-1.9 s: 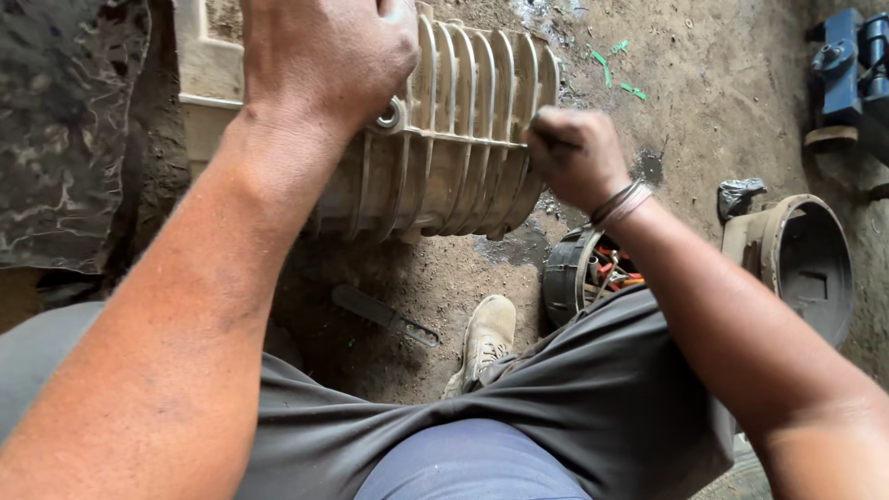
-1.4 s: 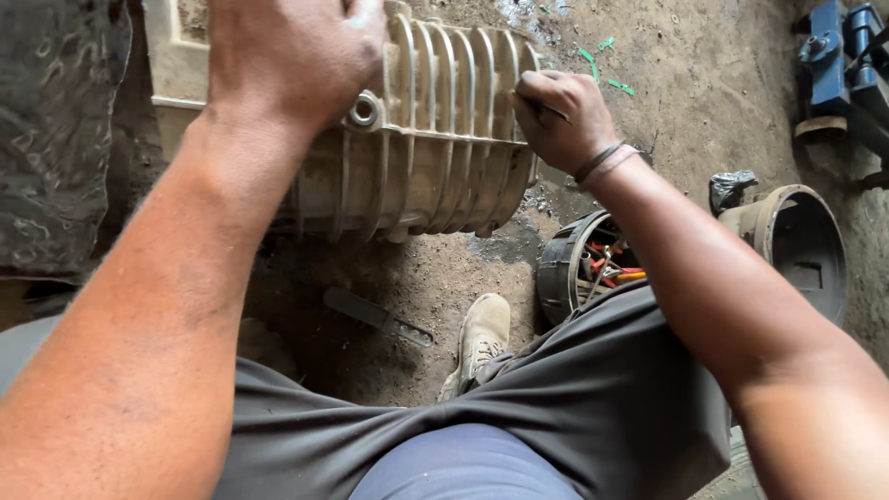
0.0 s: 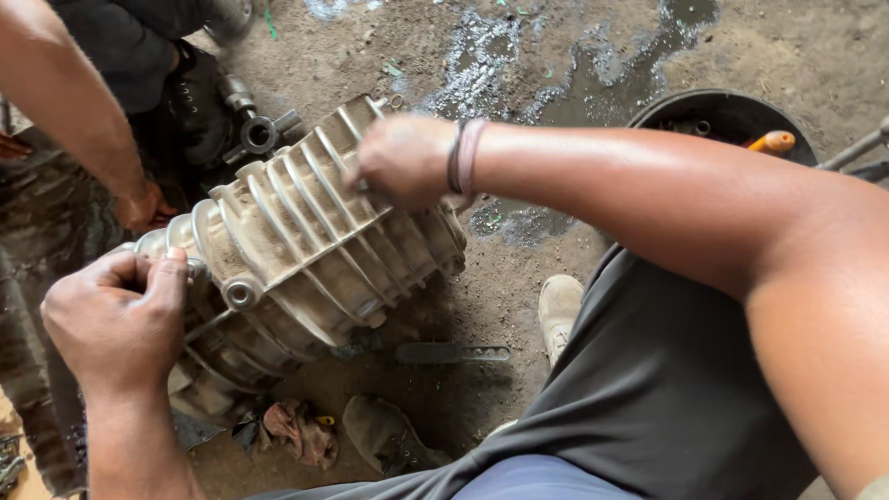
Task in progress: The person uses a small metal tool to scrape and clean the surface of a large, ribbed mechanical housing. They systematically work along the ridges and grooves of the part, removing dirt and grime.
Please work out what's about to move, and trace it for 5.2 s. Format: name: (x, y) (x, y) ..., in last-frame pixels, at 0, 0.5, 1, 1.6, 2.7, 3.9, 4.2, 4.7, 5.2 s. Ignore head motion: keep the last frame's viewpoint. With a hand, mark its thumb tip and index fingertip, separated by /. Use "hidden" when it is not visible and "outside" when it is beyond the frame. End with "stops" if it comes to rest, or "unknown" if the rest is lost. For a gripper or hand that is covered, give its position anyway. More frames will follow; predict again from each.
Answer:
large ribbed metal housing: (285, 264) (283, 267) (277, 267) (252, 284) (254, 286) (236, 295) (235, 297) (227, 302) (232, 294)
small thin metal scraper blade: (358, 185) (335, 148) (348, 165) (379, 184) (374, 192) (361, 131) (359, 170) (374, 148) (367, 159)
left hand: (172, 252)/(167, 277) (160, 251)/(160, 268) (161, 253)/(159, 266) (164, 265)/(158, 283) (163, 253)/(158, 283) (164, 258)/(165, 280) (157, 250)/(168, 278) stops
right hand: (355, 173)/(378, 181) (341, 152)/(362, 168) (349, 155)/(377, 170) (361, 192)/(383, 191) (359, 195)/(366, 194) (357, 169)/(374, 182) (354, 164)/(377, 173) (356, 171)/(380, 172) (359, 188)/(374, 194)

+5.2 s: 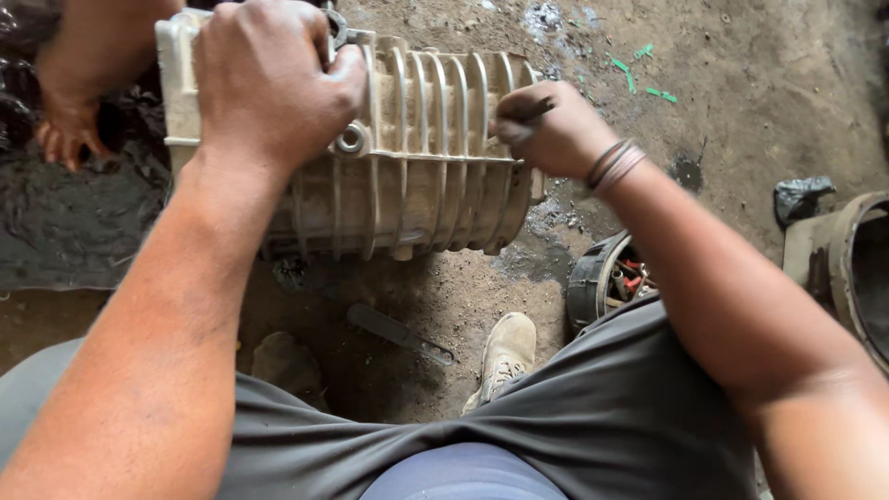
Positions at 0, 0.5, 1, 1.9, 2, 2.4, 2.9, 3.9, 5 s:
large ribbed metal housing: (361, 142) (368, 141) (365, 146) (368, 146) (367, 146) (367, 147) (373, 149) (386, 141) (393, 144)
small thin metal scraper blade: (529, 111) (531, 140) (561, 108) (509, 130) (505, 135) (512, 140) (512, 125) (497, 130) (524, 111)
left hand: (323, 50)/(317, 89) (344, 49)/(325, 80) (332, 51)/(320, 90) (338, 60)/(329, 93) (336, 57)/(325, 96) (349, 54)/(325, 89) (345, 58)/(326, 96) (361, 42)/(338, 81) (357, 42)/(344, 80)
right hand: (504, 129)/(508, 144) (506, 145)/(521, 154) (511, 112)/(527, 129) (483, 140)/(499, 148) (482, 147)/(505, 151) (479, 142)/(508, 157) (486, 129)/(496, 139) (494, 115)/(505, 131) (494, 120)/(520, 139)

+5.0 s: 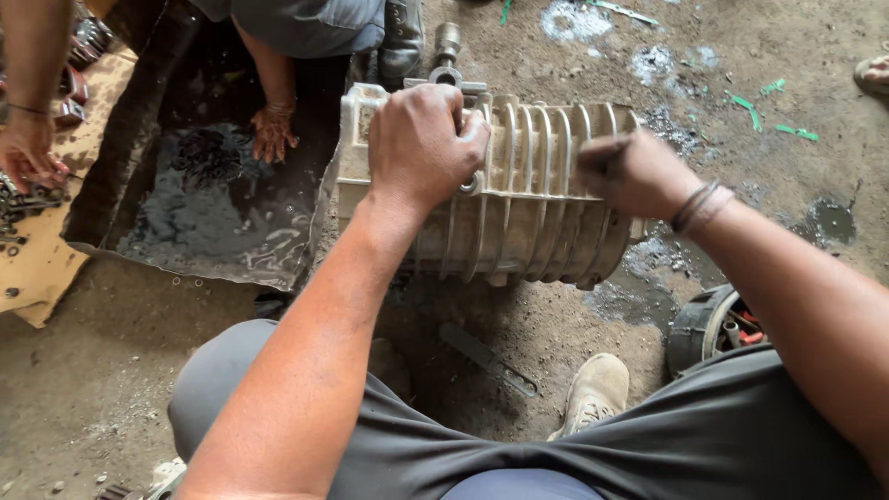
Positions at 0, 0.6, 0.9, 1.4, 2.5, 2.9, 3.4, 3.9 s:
large ribbed metal housing: (486, 186) (477, 183) (475, 187) (476, 192) (475, 153) (471, 161) (472, 169) (476, 160)
small thin metal scraper blade: (603, 154) (607, 133) (598, 133) (580, 157) (542, 177) (536, 163) (530, 172) (556, 106)
left hand: (463, 111)/(452, 139) (458, 102)/(446, 134) (466, 108)/(450, 123) (458, 122)/(446, 151) (480, 149)/(454, 160) (471, 151)/(454, 164) (472, 149)/(455, 167) (479, 145)/(460, 158)
right hand: (574, 163)/(598, 179) (567, 152)/(576, 163) (568, 167)/(578, 171) (564, 173)/(579, 177) (533, 183)/(543, 177) (524, 181)/(529, 180) (528, 176)/(543, 183) (529, 133)/(535, 132)

